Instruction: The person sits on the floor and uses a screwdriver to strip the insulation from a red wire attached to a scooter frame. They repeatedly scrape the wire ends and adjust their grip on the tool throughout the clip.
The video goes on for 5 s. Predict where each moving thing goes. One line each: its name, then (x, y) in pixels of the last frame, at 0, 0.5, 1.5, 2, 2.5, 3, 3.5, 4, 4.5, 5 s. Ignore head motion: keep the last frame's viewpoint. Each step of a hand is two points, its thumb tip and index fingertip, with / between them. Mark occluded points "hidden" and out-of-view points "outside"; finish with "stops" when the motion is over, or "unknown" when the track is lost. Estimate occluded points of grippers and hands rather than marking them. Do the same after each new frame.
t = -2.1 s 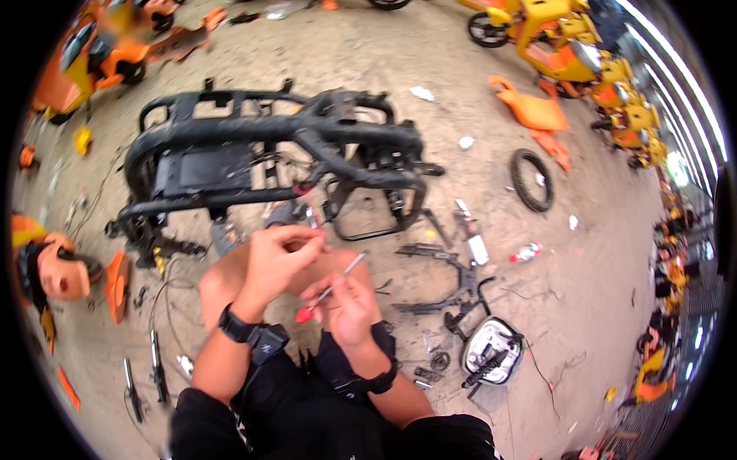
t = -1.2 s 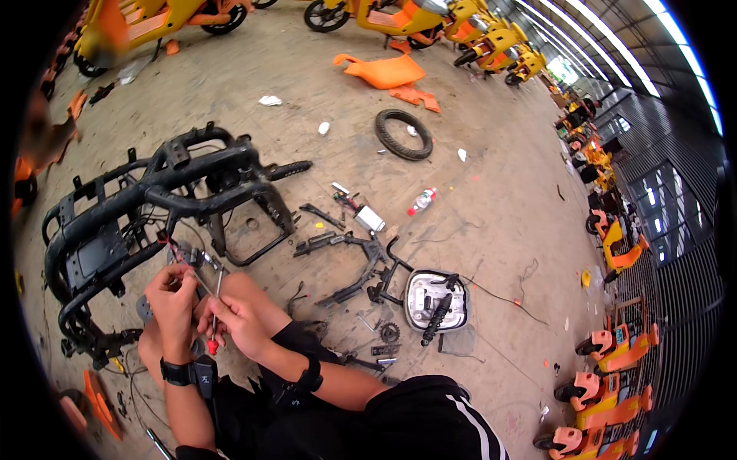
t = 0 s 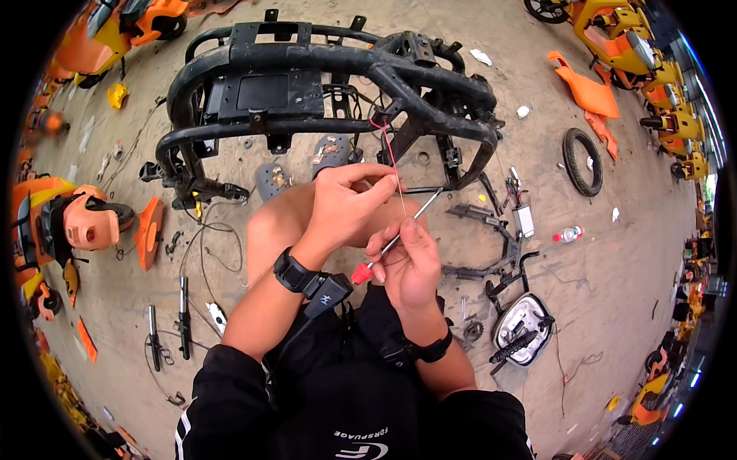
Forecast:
red-handled screwdriver: (395, 238) (395, 240) (394, 239) (393, 239) (394, 240) (394, 240) (394, 234) (405, 226) (387, 232) (389, 227)
left hand: (390, 178)/(396, 174) (388, 179)/(389, 174) (390, 182)/(390, 169) (389, 175)/(392, 166) (388, 175)/(387, 169) (382, 164)/(380, 160) (374, 212)/(378, 187) (394, 238)/(398, 223) (391, 227)/(381, 207) (373, 221)/(381, 201)
right hand: (415, 219)/(389, 233) (417, 219)/(390, 234) (418, 217)/(392, 231) (416, 215)/(392, 229) (416, 213)/(392, 229) (419, 214)/(393, 228) (411, 220)/(381, 220) (453, 225)/(433, 211) (411, 192)/(414, 165) (393, 171)/(387, 161)

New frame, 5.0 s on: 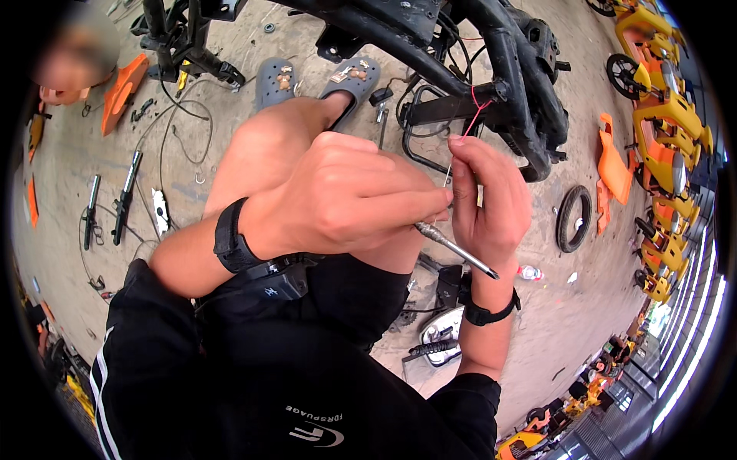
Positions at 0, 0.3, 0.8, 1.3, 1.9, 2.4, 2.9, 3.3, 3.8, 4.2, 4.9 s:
red-handled screwdriver: (424, 229) (427, 230) (429, 225) (427, 214) (429, 172) (436, 208) (433, 241) (435, 241) (442, 241) (438, 236) (432, 241)
thin red wire: (464, 136) (466, 138) (463, 140) (460, 147) (459, 145) (469, 139) (470, 144) (468, 142) (473, 142) (462, 140) (467, 150)
left hand: (405, 207)/(433, 195) (405, 210)/(436, 197) (406, 206)/(433, 194) (411, 196)/(436, 195) (408, 167)/(439, 162) (423, 199)/(442, 194) (407, 230)/(444, 202) (404, 226)/(445, 197) (416, 219)/(445, 202) stops
right hand: (455, 158)/(461, 146) (457, 155)/(464, 143) (459, 161)/(456, 153) (517, 237)/(519, 230) outside unknown

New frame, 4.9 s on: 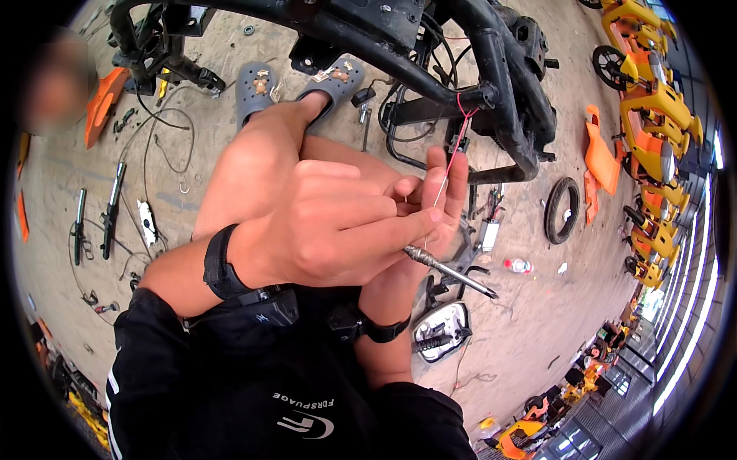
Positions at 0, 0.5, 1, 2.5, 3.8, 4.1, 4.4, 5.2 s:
red-handled screwdriver: (419, 255) (420, 254) (421, 254) (412, 241) (404, 237) (403, 236) (392, 225) (387, 209)
thin red wire: (453, 159) (454, 162) (459, 155) (444, 152) (442, 143) (448, 134) (430, 135) (418, 134)
left hand: (402, 229)/(428, 215) (400, 233)/(431, 217) (397, 240)/(430, 219) (419, 168)/(438, 165) (418, 168)/(436, 164) (420, 170)/(439, 165) (420, 171)/(433, 173) (401, 151)/(405, 155)
right hand: (440, 177)/(451, 155) (434, 190)/(433, 157) (447, 181)/(441, 162) (408, 241)/(406, 224) (397, 233)/(397, 220) (394, 232)/(394, 220) (385, 225)/(384, 209) (382, 213)/(375, 194)

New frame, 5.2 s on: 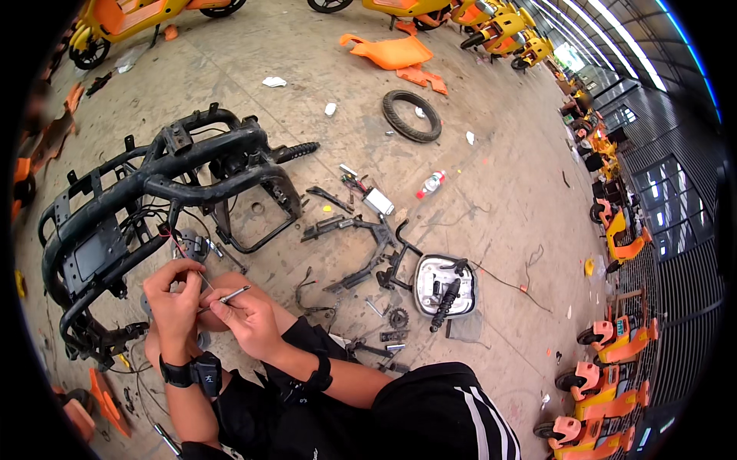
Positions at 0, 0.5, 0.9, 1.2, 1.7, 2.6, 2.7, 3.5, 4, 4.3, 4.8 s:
left hand: (191, 271)/(196, 270) (192, 271)/(196, 263) (193, 272)/(197, 265) (194, 271)/(198, 263) (195, 267)/(192, 251) (200, 267)/(197, 262) (198, 266)/(196, 262) (196, 265)/(195, 259) (194, 262)/(193, 257) (191, 261)/(189, 257) (193, 261)/(192, 251)
right hand: (217, 305)/(208, 301) (218, 304)/(209, 301) (219, 304)/(210, 300) (224, 301)/(215, 298) stops

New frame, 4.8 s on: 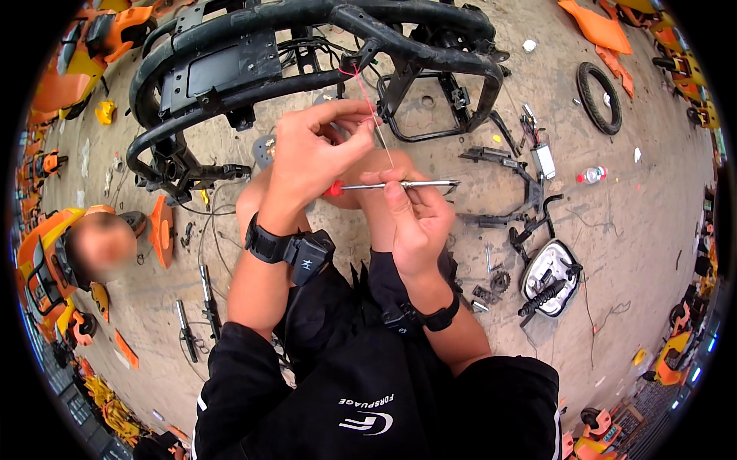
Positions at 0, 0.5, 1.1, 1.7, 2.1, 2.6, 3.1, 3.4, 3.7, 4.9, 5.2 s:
red-handled screwdriver: (391, 185) (393, 185) (392, 184) (388, 187) (392, 186) (394, 185) (393, 185) (394, 185) (395, 186) (416, 192) (416, 194)
left hand: (365, 121)/(367, 109) (363, 120)/(363, 115) (356, 114)/(356, 107) (364, 118)/(363, 111) (361, 115)/(360, 105) (357, 113)/(356, 107) (353, 109)/(353, 101) (351, 106)/(349, 99) (351, 105)/(348, 97) (388, 206)/(395, 187) (384, 207)/(396, 186)
right hand: (392, 184)/(382, 174) (392, 182)/(378, 173) (393, 181)/(379, 172) (389, 185)/(377, 174) (391, 184)/(378, 172) (393, 184)/(378, 174) (393, 183)/(377, 176) (394, 184)/(377, 176) (393, 185)/(379, 175) (436, 144)/(439, 112) (390, 122)/(387, 90)

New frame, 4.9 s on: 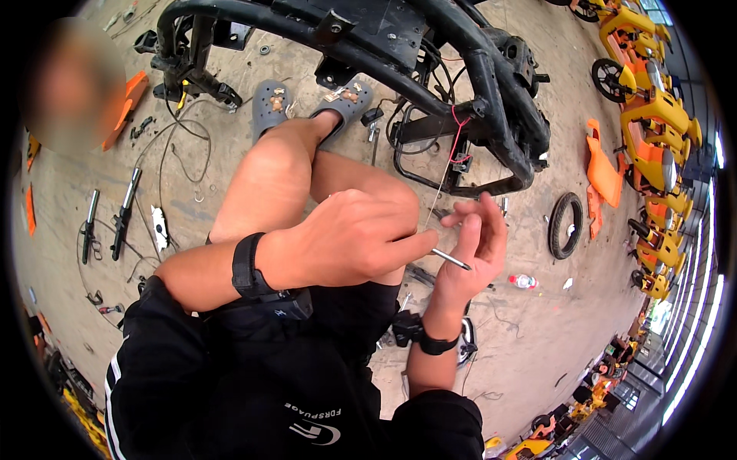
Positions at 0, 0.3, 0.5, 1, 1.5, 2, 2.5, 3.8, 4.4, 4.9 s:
left hand: (400, 246)/(422, 238) (396, 245)/(421, 236) (395, 245)/(420, 235) (391, 247)/(418, 235) (393, 247)/(419, 236) (405, 253)/(420, 238) (398, 249)/(420, 238) (455, 217)/(456, 207) (470, 204)/(467, 198) (438, 234)/(440, 228)
right hand: (465, 217)/(483, 193) (447, 176)/(468, 153) (452, 167)/(463, 160) (448, 168)/(451, 163) (445, 166)/(446, 161) (443, 162)/(442, 157) (447, 156)/(439, 151) (452, 216)/(450, 194) (449, 236)/(457, 217) (454, 256)/(460, 223)

